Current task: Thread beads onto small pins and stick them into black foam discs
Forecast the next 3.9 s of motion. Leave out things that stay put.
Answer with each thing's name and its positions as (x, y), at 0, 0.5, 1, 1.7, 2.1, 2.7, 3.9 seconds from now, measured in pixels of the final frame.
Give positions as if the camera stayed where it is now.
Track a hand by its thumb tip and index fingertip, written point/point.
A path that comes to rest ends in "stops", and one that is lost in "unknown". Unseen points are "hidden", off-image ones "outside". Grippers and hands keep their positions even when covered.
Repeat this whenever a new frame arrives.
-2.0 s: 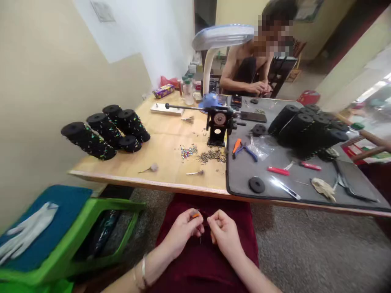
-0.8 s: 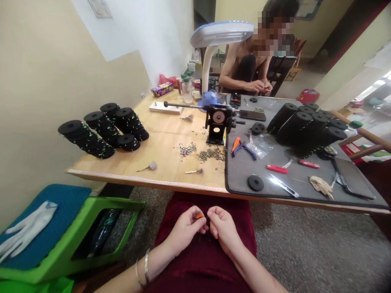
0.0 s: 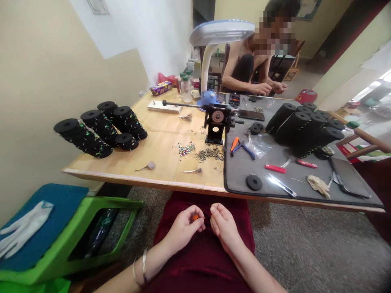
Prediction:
orange-wrapped pin bundle with gray tip: (195, 217) (191, 217) (179, 203) (187, 211) (187, 216) hidden (170, 165)
white-wrapped pin bundle with gray tip: (196, 171) (196, 171) (196, 171) (196, 171) (196, 171) (196, 171) (202, 217)
left hand: (204, 219)/(203, 220) (204, 217)/(205, 220) (188, 201)/(190, 202) (203, 210)/(202, 215) (200, 213)/(201, 219) (173, 165)/(174, 161) (209, 216)/(203, 219)
right hand: (211, 205)/(212, 212) (208, 210)/(209, 216) (210, 222)/(212, 225) (205, 219)/(208, 224) (200, 215)/(200, 204) (212, 204)/(214, 212) (206, 210)/(209, 217)

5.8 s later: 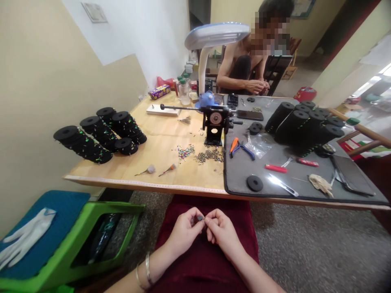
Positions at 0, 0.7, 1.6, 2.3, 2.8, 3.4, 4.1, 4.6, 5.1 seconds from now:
white-wrapped pin bundle with gray tip: (200, 218) (200, 217) (196, 215) (191, 217) (188, 213) (191, 213) (202, 219) stops
left hand: (206, 220)/(202, 223) (205, 218)/(203, 221) (206, 216)/(206, 218) (203, 219)/(204, 220) (203, 209)/(201, 214) (205, 213)/(203, 215) (207, 217)/(202, 218) stops
right hand: (204, 215)/(208, 221) (212, 210)/(217, 219) (205, 219)/(209, 224) (209, 220)/(213, 226) (208, 223)/(209, 230) (206, 214)/(211, 221) stops

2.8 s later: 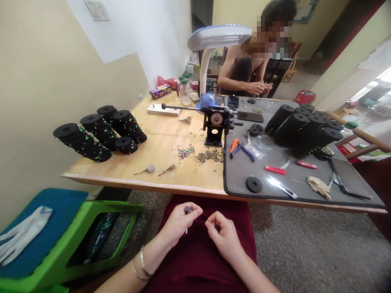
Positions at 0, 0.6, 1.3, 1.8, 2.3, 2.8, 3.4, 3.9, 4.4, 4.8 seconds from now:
white-wrapped pin bundle with gray tip: (188, 213) (191, 213) (201, 219) (201, 219) (199, 217) (198, 216) (199, 218) stops
left hand: (202, 209)/(200, 214) (204, 213)/(202, 215) (206, 217)/(201, 218) (208, 219)/(202, 222) (206, 217)/(202, 220) (204, 215)/(200, 218) (203, 219)/(202, 223) (206, 221)/(204, 227) (209, 225)/(200, 224) (204, 224)/(203, 224)
right hand: (208, 223)/(208, 230) (206, 214)/(210, 222) (208, 212)/(212, 219) (205, 215)/(209, 221) (207, 213)/(211, 221) (206, 217)/(211, 226) (206, 215)/(208, 221) (209, 211)/(212, 218) (212, 211)/(214, 219) (211, 213)/(214, 221)

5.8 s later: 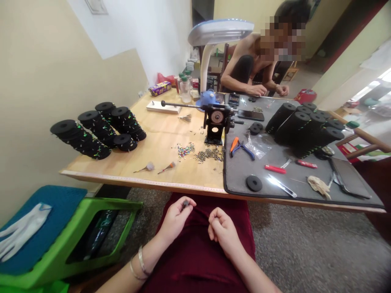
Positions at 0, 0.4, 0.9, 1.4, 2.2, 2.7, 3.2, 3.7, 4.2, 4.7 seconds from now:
white-wrapped pin bundle with gray tip: (185, 204) (193, 213) (191, 210) (190, 190) hidden hidden (186, 168) stops
left hand: (193, 206)/(194, 206) (206, 217)/(205, 217) (203, 212)/(201, 216) (196, 192)/(195, 196) (206, 159)/(208, 161) (208, 160)/(210, 163) (202, 208)/(200, 211) stops
right hand: (210, 219)/(211, 221) (206, 216)/(209, 223) (204, 216)/(203, 215) (210, 209)/(215, 216) (221, 207)/(222, 213) (226, 203)/(225, 209) (206, 216)/(209, 223) (200, 216)/(205, 223) stops

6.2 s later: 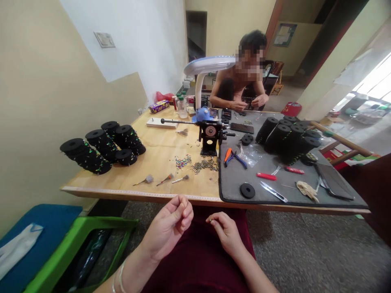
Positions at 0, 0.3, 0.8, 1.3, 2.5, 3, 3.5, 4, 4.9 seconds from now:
white-wrapped pin bundle with gray tip: (183, 178) (183, 178) (183, 178) (187, 179) (197, 226) stops
left hand: (187, 206)/(182, 210) (207, 213)/(204, 221) (197, 214)/(197, 221) (184, 181)/(189, 180) (200, 226)/(196, 229) (202, 228)/(196, 232) (201, 224)/(198, 228) (201, 224)/(197, 229) (202, 228)/(197, 231)
right hand: (212, 220)/(208, 223) (214, 220)/(209, 209) (198, 221)/(203, 230) (211, 212)/(213, 220) (200, 222)/(205, 229) (199, 224)/(203, 230) (201, 221)/(205, 229) (196, 230)/(201, 238) (199, 225)/(203, 230)

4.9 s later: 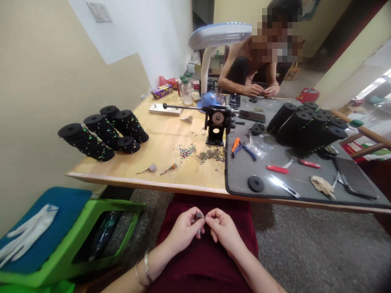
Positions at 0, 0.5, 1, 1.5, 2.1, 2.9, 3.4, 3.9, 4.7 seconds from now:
white-wrapped pin bundle with gray tip: (199, 216) (199, 215) (195, 212) (185, 207) (191, 215) (198, 215) (201, 218) (202, 217) (198, 216)
left hand: (207, 219)/(202, 222) (207, 219)/(204, 222) (205, 216)/(205, 214) (193, 206)/(194, 205) (205, 216)/(201, 222) (203, 215)/(203, 208) (207, 216)/(200, 218) (208, 218)/(200, 220) (205, 214)/(202, 217)
right hand: (204, 216)/(208, 221) (208, 211)/(212, 219) (205, 215)/(208, 220) (211, 217)/(214, 221) (210, 214)/(214, 221) (210, 210)/(214, 216) (206, 210)/(208, 218) (204, 213)/(208, 219) (205, 215)/(208, 223)

